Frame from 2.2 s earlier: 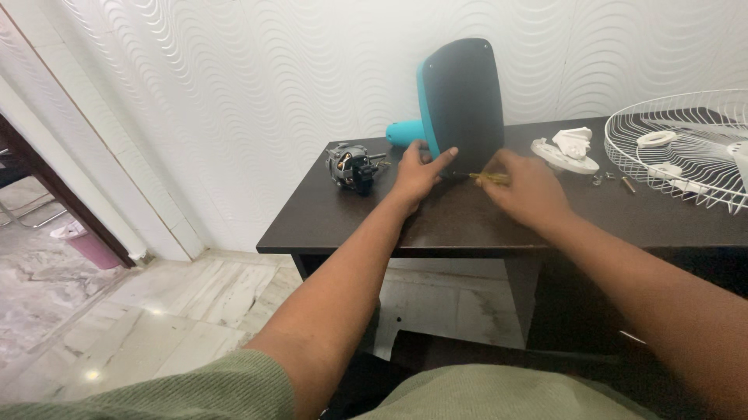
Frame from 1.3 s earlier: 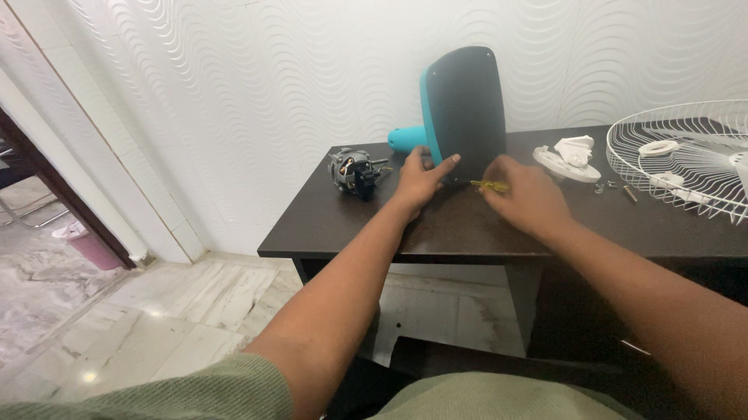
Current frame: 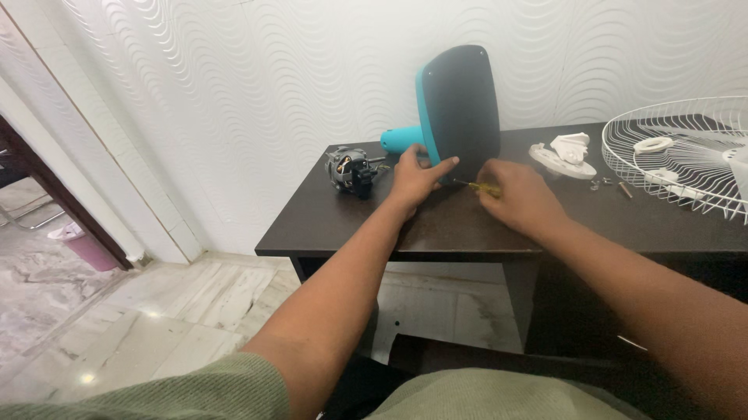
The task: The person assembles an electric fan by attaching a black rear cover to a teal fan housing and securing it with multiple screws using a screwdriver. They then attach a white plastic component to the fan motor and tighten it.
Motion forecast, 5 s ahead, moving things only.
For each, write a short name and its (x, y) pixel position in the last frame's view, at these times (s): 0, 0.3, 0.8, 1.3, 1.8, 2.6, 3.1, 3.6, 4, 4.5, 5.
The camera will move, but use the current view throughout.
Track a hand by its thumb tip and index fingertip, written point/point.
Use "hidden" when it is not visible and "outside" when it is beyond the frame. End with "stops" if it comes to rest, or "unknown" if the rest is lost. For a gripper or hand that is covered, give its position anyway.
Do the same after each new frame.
teal fan base with black bottom cover: (457, 111) (457, 111) (461, 111) (455, 111) (449, 112) (451, 113) (456, 107) (472, 119) (465, 132) (460, 131) (462, 124)
yellow-handled screwdriver: (482, 187) (481, 186) (470, 186) (464, 187) (464, 189) (462, 188) (464, 189) (549, 169) (559, 171) (555, 170) (544, 156)
left hand: (455, 160)/(432, 152) (454, 160)/(431, 151) (457, 164)/(437, 155) (456, 161)/(432, 144) (454, 162)/(431, 147) (454, 164)/(433, 146) (456, 164)/(437, 137) (444, 167)/(432, 144) (420, 180)/(421, 148) (418, 180)/(414, 153) (415, 166)/(420, 142)
right hand: (477, 194)/(483, 180) (473, 191)/(478, 182) (472, 183)/(485, 187) (470, 194)/(473, 185) (468, 195)/(473, 190) (466, 185)/(471, 192) (471, 188)/(473, 196) (553, 167)/(541, 153) (540, 170)/(539, 156) (533, 174)/(534, 159) (543, 150)/(536, 181)

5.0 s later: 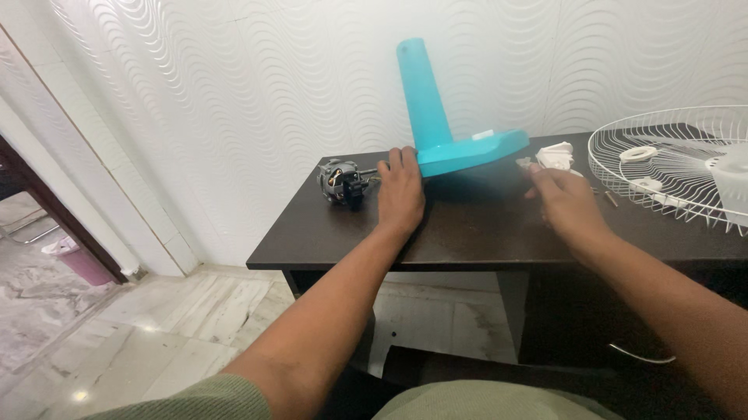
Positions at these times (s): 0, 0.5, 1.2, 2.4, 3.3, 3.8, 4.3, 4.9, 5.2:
teal fan base with black bottom cover: (455, 140) (480, 137) outside (696, 108) (689, 114) stops
yellow-handled screwdriver: (535, 171) (547, 190) hidden hidden (632, 166) (630, 164) (642, 142) (497, 192) (498, 189)
metal fan motor: (342, 184) (342, 184) (342, 184) (342, 184) (342, 184) (342, 184) (342, 184) (351, 177) (351, 168)
left hand: (409, 181)/(413, 158) (424, 173)/(431, 141) (447, 165)/(438, 141) (444, 176)/(442, 155) (446, 180)/(443, 162) (446, 181)/(443, 163) (445, 179)/(442, 161) (374, 193)/(339, 158) (358, 163)/(345, 154)
right hand: (535, 166)/(529, 196) (547, 130)/(535, 150) (741, 60)/outside (673, 149)/(683, 139) (646, 175)/(642, 175) (646, 183)/(642, 178) (640, 172)/(662, 175) (504, 202)/(501, 191) (500, 204)/(498, 196)

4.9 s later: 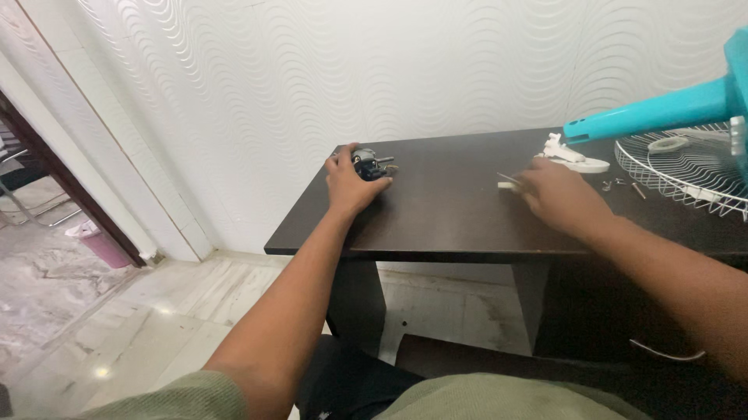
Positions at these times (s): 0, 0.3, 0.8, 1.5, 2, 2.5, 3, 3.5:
metal fan motor: (366, 165) (366, 155) (389, 159) (400, 163) (398, 166) (411, 168) (442, 162) (440, 154)
left hand: (389, 181)/(353, 145) (372, 150)/(359, 141) (345, 137)/(388, 148) (398, 158)/(390, 145) (421, 177)/(392, 150) (442, 185)/(400, 151) (484, 190)/(432, 134) (457, 179)/(430, 135)

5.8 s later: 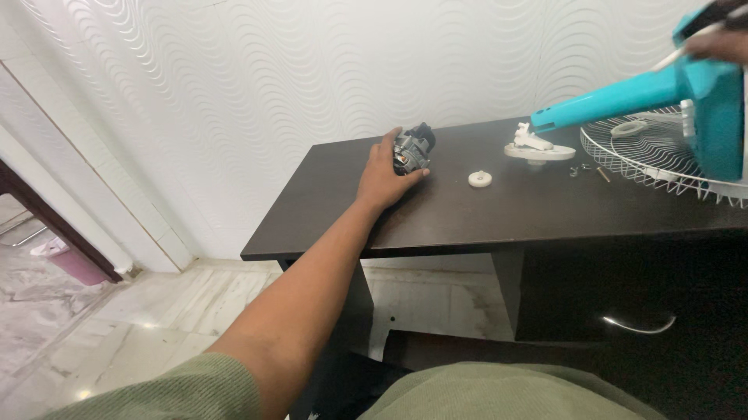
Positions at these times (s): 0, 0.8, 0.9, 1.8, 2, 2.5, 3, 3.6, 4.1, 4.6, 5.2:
yellow-handled screwdriver: hidden (458, 137) (464, 141) (488, 162) (490, 161) (493, 158) (506, 153) (513, 148) (513, 149) (515, 149) (458, 161)
metal fan motor: (411, 150) (397, 161) (398, 163) (394, 161) (397, 158) (411, 160) (411, 162) (407, 168) (401, 171) (389, 168) (411, 162)
white plastic gear wheel: (479, 178) (479, 178) (479, 178) (478, 178) (480, 177) (478, 176) (476, 170) (477, 168) (478, 169) (479, 168) (439, 176)
white plastic pin with black collar: (690, 41) (441, 162) (439, 164) (448, 157) stops
left hand: (425, 174)/(396, 128) (396, 191)/(394, 138) (397, 192)/(393, 139) (403, 175)/(393, 140) (406, 180)/(392, 131) (403, 180)/(421, 142) (408, 185)/(420, 145) (400, 191)/(407, 142) (413, 183)/(398, 150) (400, 175)/(390, 146) (433, 190)/(416, 130)
right hand: (648, 98)/(658, 73) (449, 161)/(460, 150) (453, 156)/(465, 144) (472, 184)/(488, 168) (474, 184)/(489, 176) (476, 185)/(488, 167) (476, 175)/(487, 166) (482, 174)/(488, 169) (480, 175)/(490, 171) (481, 174)/(490, 169) (445, 184)/(446, 174)

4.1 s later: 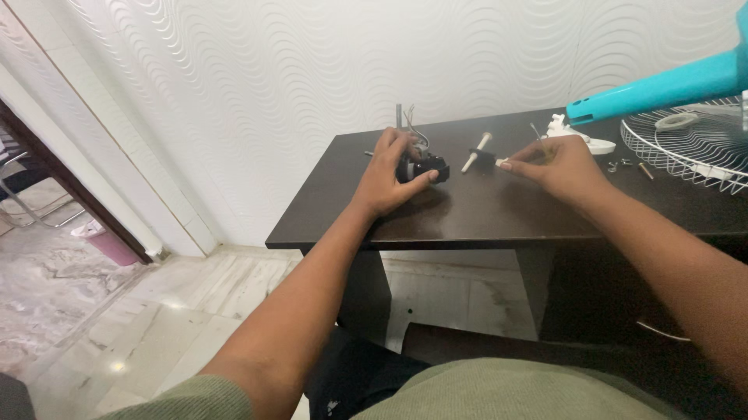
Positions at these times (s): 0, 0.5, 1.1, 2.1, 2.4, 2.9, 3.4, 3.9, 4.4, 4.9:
yellow-handled screwdriver: (541, 142) (543, 143) (482, 155) (472, 147) (469, 146) (467, 143) (510, 164) (541, 139) (549, 136) (464, 163)
metal fan motor: (421, 165) (408, 161) (432, 155) (440, 156) (439, 156) (439, 155) (414, 152) (415, 152) (421, 152) (425, 152)
white plastic gear wheel: (503, 163) (503, 162) (461, 169) (447, 168) (447, 169) (449, 165) (497, 184) (516, 166) (508, 146) (428, 167)
left hand: (434, 177)/(419, 143) (420, 168)/(410, 138) (455, 185)/(437, 122) (455, 192)/(454, 128) (452, 191)/(451, 126) (454, 191)/(452, 128) (430, 177)/(414, 125) (433, 174)/(411, 124) (431, 180)/(421, 123) (442, 180)/(427, 115)
right hand: (504, 169)/(515, 165) (506, 168)/(515, 163) (468, 179)/(468, 168) (454, 180)/(454, 165) (454, 183)/(451, 157) (450, 181)/(448, 156) (494, 190)/(505, 168) (523, 153)/(526, 157) (517, 141)/(514, 148) (438, 176)/(439, 165)

